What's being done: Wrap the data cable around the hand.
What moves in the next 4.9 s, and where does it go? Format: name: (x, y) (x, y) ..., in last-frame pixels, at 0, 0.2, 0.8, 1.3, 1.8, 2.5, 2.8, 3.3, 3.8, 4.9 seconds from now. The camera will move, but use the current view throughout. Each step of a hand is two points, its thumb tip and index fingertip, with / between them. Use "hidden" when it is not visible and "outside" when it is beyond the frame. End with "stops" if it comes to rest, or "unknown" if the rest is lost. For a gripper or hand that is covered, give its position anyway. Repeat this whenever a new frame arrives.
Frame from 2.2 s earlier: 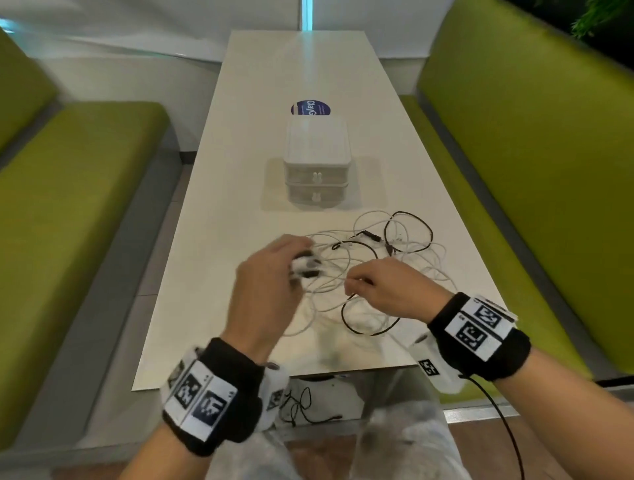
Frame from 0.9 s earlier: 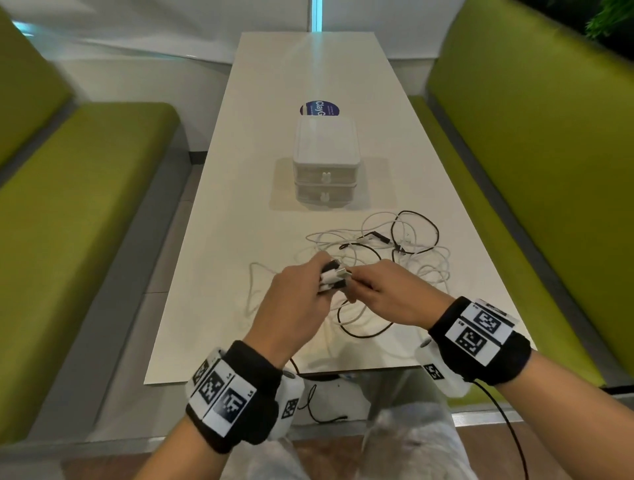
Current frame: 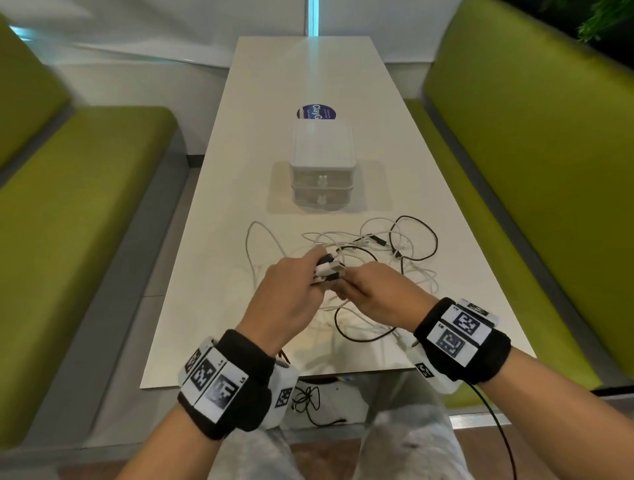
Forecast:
bundle of USB cables: (328, 268) (278, 241) (341, 280) (275, 238) (289, 268) (271, 249) (267, 246) (248, 239) (253, 237) (214, 244)
white data cable: (337, 277) (315, 267) (347, 286) (325, 249) (315, 340) (288, 332) (294, 325) (274, 328) (277, 312) (278, 351)
left hand: (332, 277)/(335, 268) (295, 240)/(292, 241) (337, 283)/(341, 271) (289, 235)/(283, 244) (320, 276)/(306, 293) (306, 239)/(277, 275) (301, 232)/(283, 274) (282, 221)/(263, 269) (281, 234)/(253, 262) (249, 224)/(235, 267)
right hand: (328, 281)/(335, 293) (340, 279)/(358, 295) (342, 287)/(343, 289) (364, 270)/(373, 283) (350, 391)/(336, 366) (303, 338)/(288, 295) (282, 318)/(277, 259) (340, 348)/(298, 330) (320, 274)/(317, 275) (309, 271)/(306, 275)

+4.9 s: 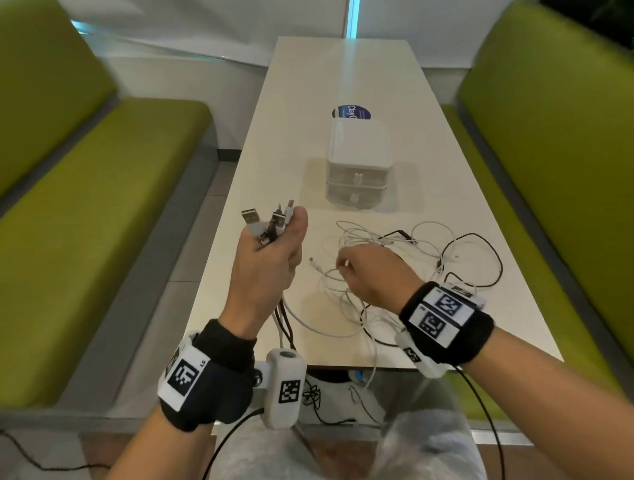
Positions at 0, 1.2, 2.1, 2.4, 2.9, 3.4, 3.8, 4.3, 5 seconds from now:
bundle of USB cables: (269, 226) (312, 231) (255, 208) (196, 193) (229, 203) (262, 202) (248, 200) (308, 219) (343, 243)
white data cable: (322, 332) (346, 324) (334, 244) (308, 222) (314, 313) (336, 229) (321, 247) (345, 243) (341, 292)
left hand: (302, 210)/(286, 249) (339, 210)/(352, 247) (279, 181)/(297, 220) (215, 156)/(242, 207) (250, 169)/(269, 218) (288, 172)/(299, 215) (280, 173)/(282, 221) (345, 213)/(330, 244) (340, 253)/(343, 271)
right hand: (343, 264)/(339, 268) (341, 225)/(333, 226) (359, 251)/(365, 259) (389, 248)/(388, 238) (357, 328)/(337, 336) (358, 255)/(354, 229) (341, 234)/(352, 244) (361, 224)/(374, 244) (342, 251)/(349, 256)

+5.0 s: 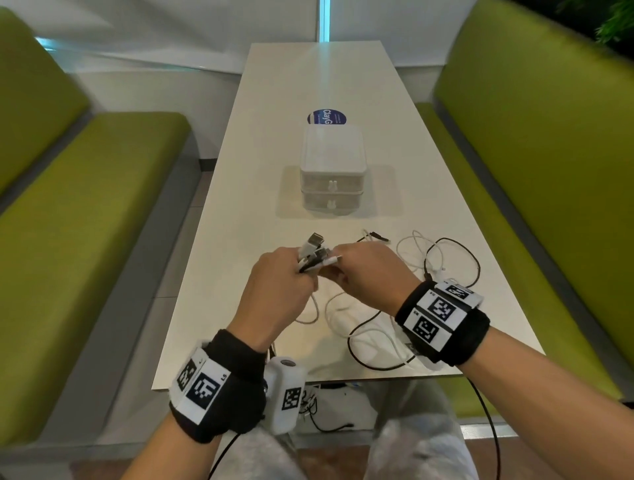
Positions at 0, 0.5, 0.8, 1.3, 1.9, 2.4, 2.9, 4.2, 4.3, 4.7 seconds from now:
bundle of USB cables: (314, 256) (285, 253) (320, 264) (226, 232) (320, 254) (315, 258) (290, 255) (322, 272) (321, 270) (222, 233)
white data cable: (315, 307) (312, 262) (340, 290) (294, 243) (338, 238) (345, 254) (336, 235) (315, 232) (302, 240) (300, 231)
left hand: (311, 267)/(315, 286) (265, 267)/(290, 233) (310, 270)/(323, 270) (226, 235)/(242, 237) (313, 261)/(332, 225) (322, 263)/(337, 244) (302, 243)/(313, 242) (309, 280)/(338, 246) (309, 278)/(326, 269) (225, 222)/(243, 222)
right hand: (313, 265)/(324, 267) (331, 257)/(345, 266) (332, 264)/(332, 266) (340, 257)/(356, 268) (329, 265)/(338, 270) (320, 279)/(324, 277) (326, 274)/(346, 284) (332, 268)/(344, 272) (333, 272)/(342, 275) (354, 251)/(369, 261)

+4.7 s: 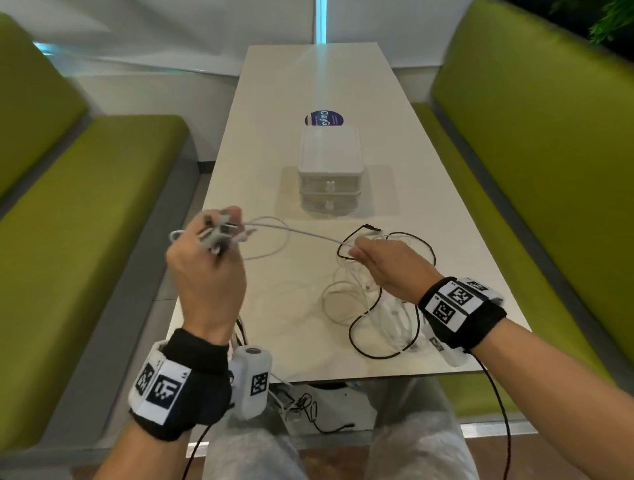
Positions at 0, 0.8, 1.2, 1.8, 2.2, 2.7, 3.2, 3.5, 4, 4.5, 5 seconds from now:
bundle of USB cables: (220, 234) (216, 233) (234, 292) (241, 363) (253, 330) (236, 309) (285, 289) (320, 278) (321, 278) (326, 266) (289, 258)
white data cable: (297, 232) (291, 215) (293, 314) (343, 326) (333, 323) (319, 346) (363, 338) (373, 320) (356, 294) (348, 308) (327, 264)
left hand: (223, 223)/(240, 223) (227, 197)/(256, 204) (281, 239)/(308, 262) (298, 327)/(324, 363) (310, 287)/(327, 315) (283, 283)/(293, 317) (330, 270)/(332, 324) (363, 277)/(341, 324) (352, 267)/(344, 314) (363, 265)/(360, 269) (308, 252)/(326, 254)
right hand: (351, 251)/(366, 261) (341, 236)/(352, 249) (315, 335)/(343, 336) (367, 377)/(346, 345) (350, 324)/(326, 300) (380, 321)/(376, 336) (410, 376)/(393, 345) (391, 341)/(383, 336) (358, 300)/(355, 296) (345, 263)/(336, 253) (336, 266)/(337, 272)

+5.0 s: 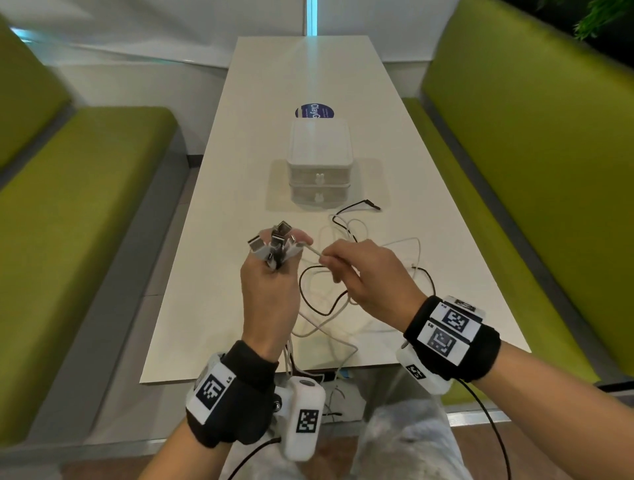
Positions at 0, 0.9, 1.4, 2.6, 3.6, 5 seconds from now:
bundle of USB cables: (276, 247) (259, 242) (245, 235) (229, 252) (282, 259) (307, 264)
white data cable: (315, 253) (310, 266) (300, 278) (293, 259) (314, 263) (327, 263)
left hand: (296, 242)/(314, 244) (293, 224)/(313, 232) (276, 218)/(282, 257) (233, 251)/(248, 258) (267, 266)/(279, 219) (285, 276)/(311, 226)
right hand: (324, 256)/(325, 262) (330, 263)/(313, 258) (308, 276)/(323, 292) (342, 268)/(363, 285) (338, 277)/(361, 294) (334, 263)/(351, 282)

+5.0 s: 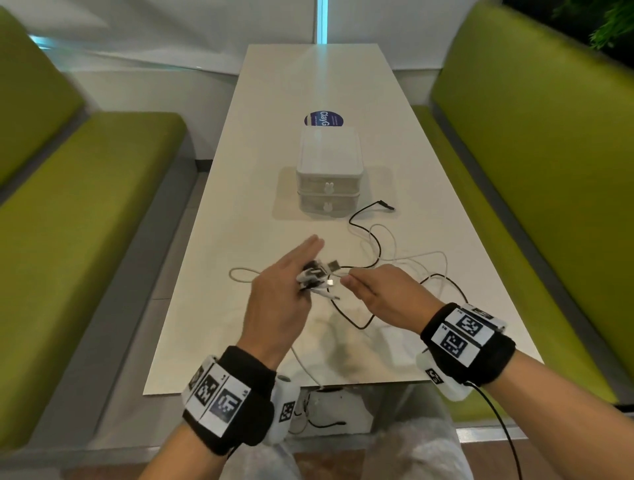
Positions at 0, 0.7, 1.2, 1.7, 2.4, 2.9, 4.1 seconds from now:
bundle of USB cables: (316, 277) (250, 232) (327, 280) (294, 287) (286, 281) (283, 254) (242, 151)
white data cable: (337, 276) (312, 238) (341, 261) (323, 352) (304, 357) (322, 361) (305, 316)
left hand: (293, 289)/(321, 238) (245, 236)/(263, 235) (313, 288)/(343, 260) (296, 293)/(324, 300) (312, 273)/(326, 287) (318, 245)/(344, 267) (309, 124)/(332, 200)
right hand: (343, 276)/(361, 296) (353, 263)/(369, 282) (339, 255)/(342, 269) (353, 375)/(351, 384) (310, 375)/(318, 386) (338, 407)/(320, 391) outside/(303, 465)

